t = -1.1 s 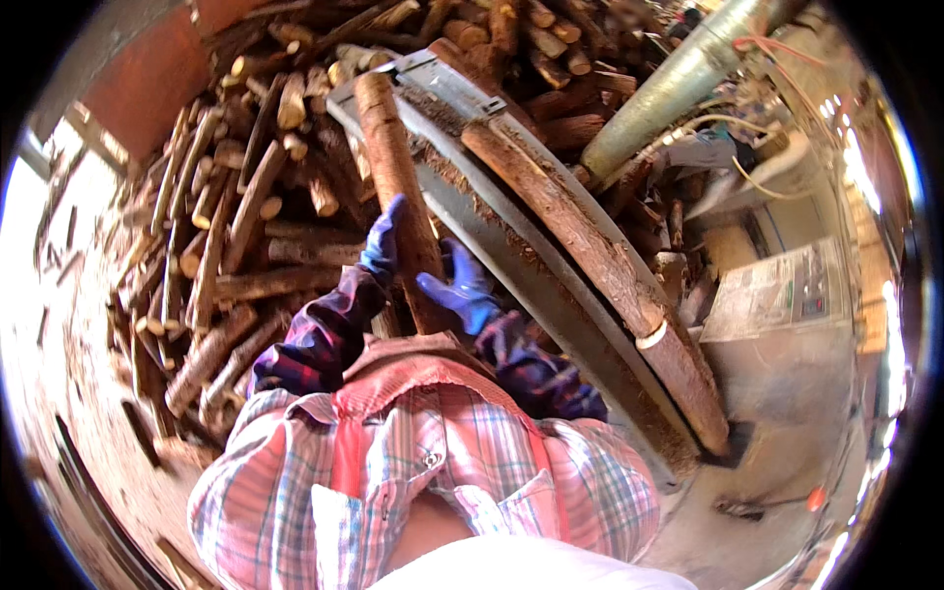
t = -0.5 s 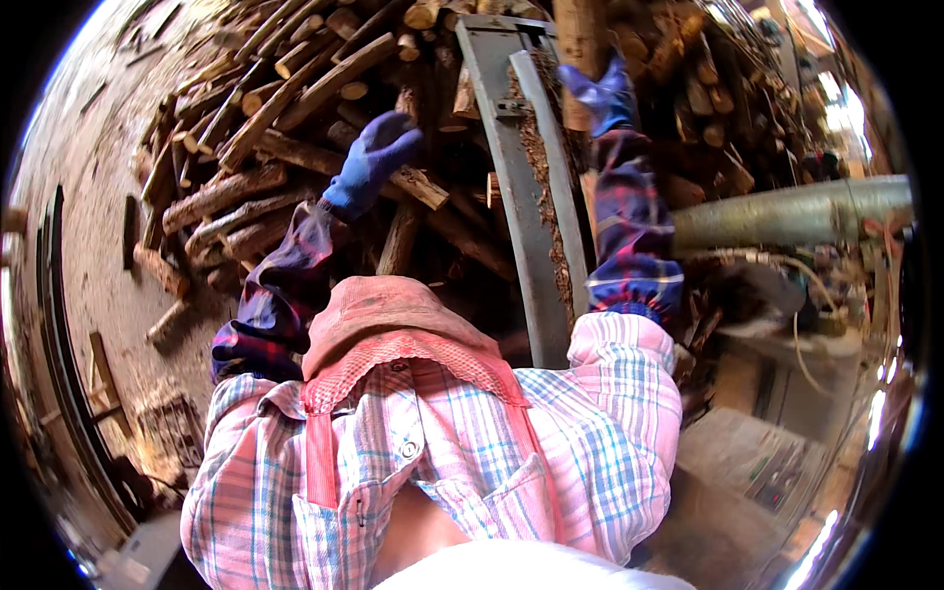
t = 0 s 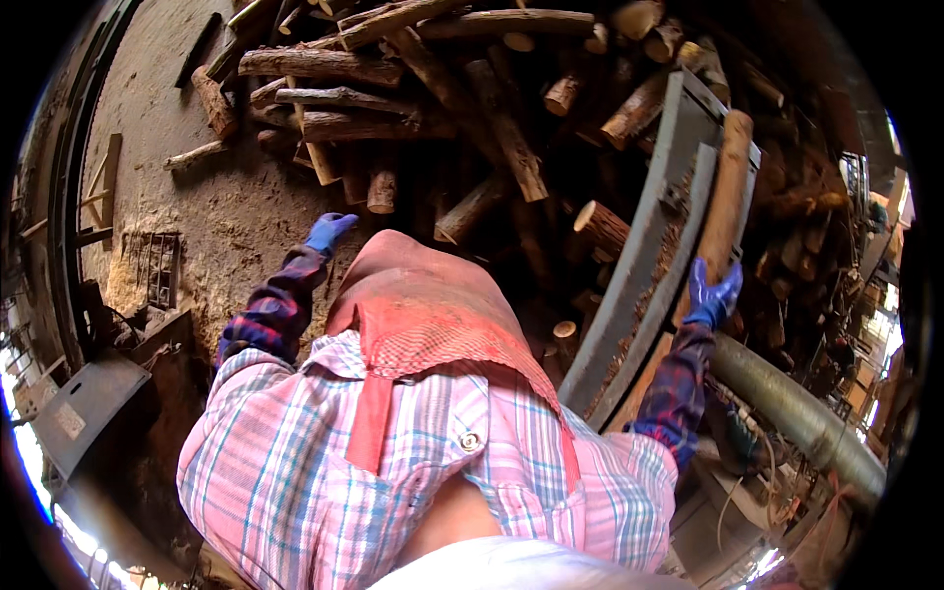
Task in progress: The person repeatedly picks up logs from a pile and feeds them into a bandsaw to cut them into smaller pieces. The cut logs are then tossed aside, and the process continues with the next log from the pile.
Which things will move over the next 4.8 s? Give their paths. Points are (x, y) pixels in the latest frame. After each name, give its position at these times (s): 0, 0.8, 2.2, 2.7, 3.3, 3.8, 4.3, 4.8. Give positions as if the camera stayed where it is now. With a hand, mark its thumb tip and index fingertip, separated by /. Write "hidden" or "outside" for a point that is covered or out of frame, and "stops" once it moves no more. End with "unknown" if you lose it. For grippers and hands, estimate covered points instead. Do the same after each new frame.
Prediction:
rough log with stripped bark: (506, 130) (518, 160) (487, 111) (741, 203) (711, 200) (690, 187) stops
slender log with flaky bark: (401, 18) (401, 18) (401, 18) (401, 18) (401, 18) (420, 1) (385, 24) (412, 160)
left hand: (356, 215)/(355, 224) (493, 156)/(515, 152) (471, 45)/(498, 46) (623, 106)/(629, 110) (365, 154)/(365, 167) (372, 54)/(360, 29) (401, 85)/(400, 90) (454, 222)/(460, 220)
right hand: (700, 261)/(735, 263) (641, 226)/(656, 213) (505, 181)/(517, 152) (722, 198)/(760, 195) (685, 243)/(726, 253) (635, 213)/(666, 200) (445, 98)/(457, 94) (390, 126)/(387, 126)

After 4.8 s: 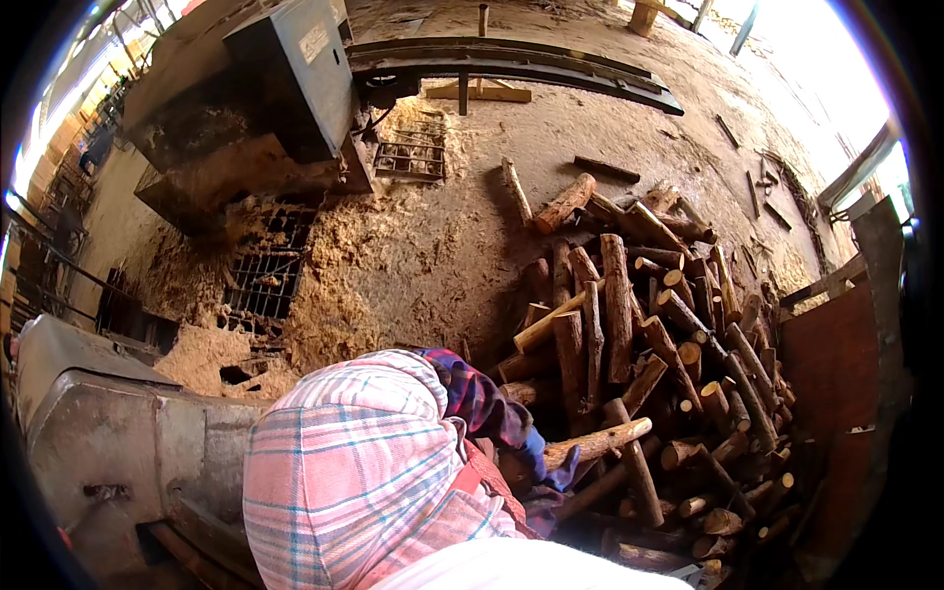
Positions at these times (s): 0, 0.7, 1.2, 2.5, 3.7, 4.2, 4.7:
slender log with flaky bark: (587, 447) (579, 456) (595, 541) outside outside outside hidden
smooth reddish-tan log: hidden hidden hidden hidden (411, 421) (600, 560) outside
left hand: (528, 481)/(527, 482) (523, 500)/(525, 498) (524, 503)/(515, 502) (514, 399)/(510, 396) (474, 405)/(470, 402) (610, 486)/(606, 487) (555, 482)/(557, 480)
right hand: (599, 411)/(593, 403) (564, 466)/(543, 454) (568, 533)/(562, 519) outside (409, 441)/(407, 439) (577, 556)/(587, 562) outside

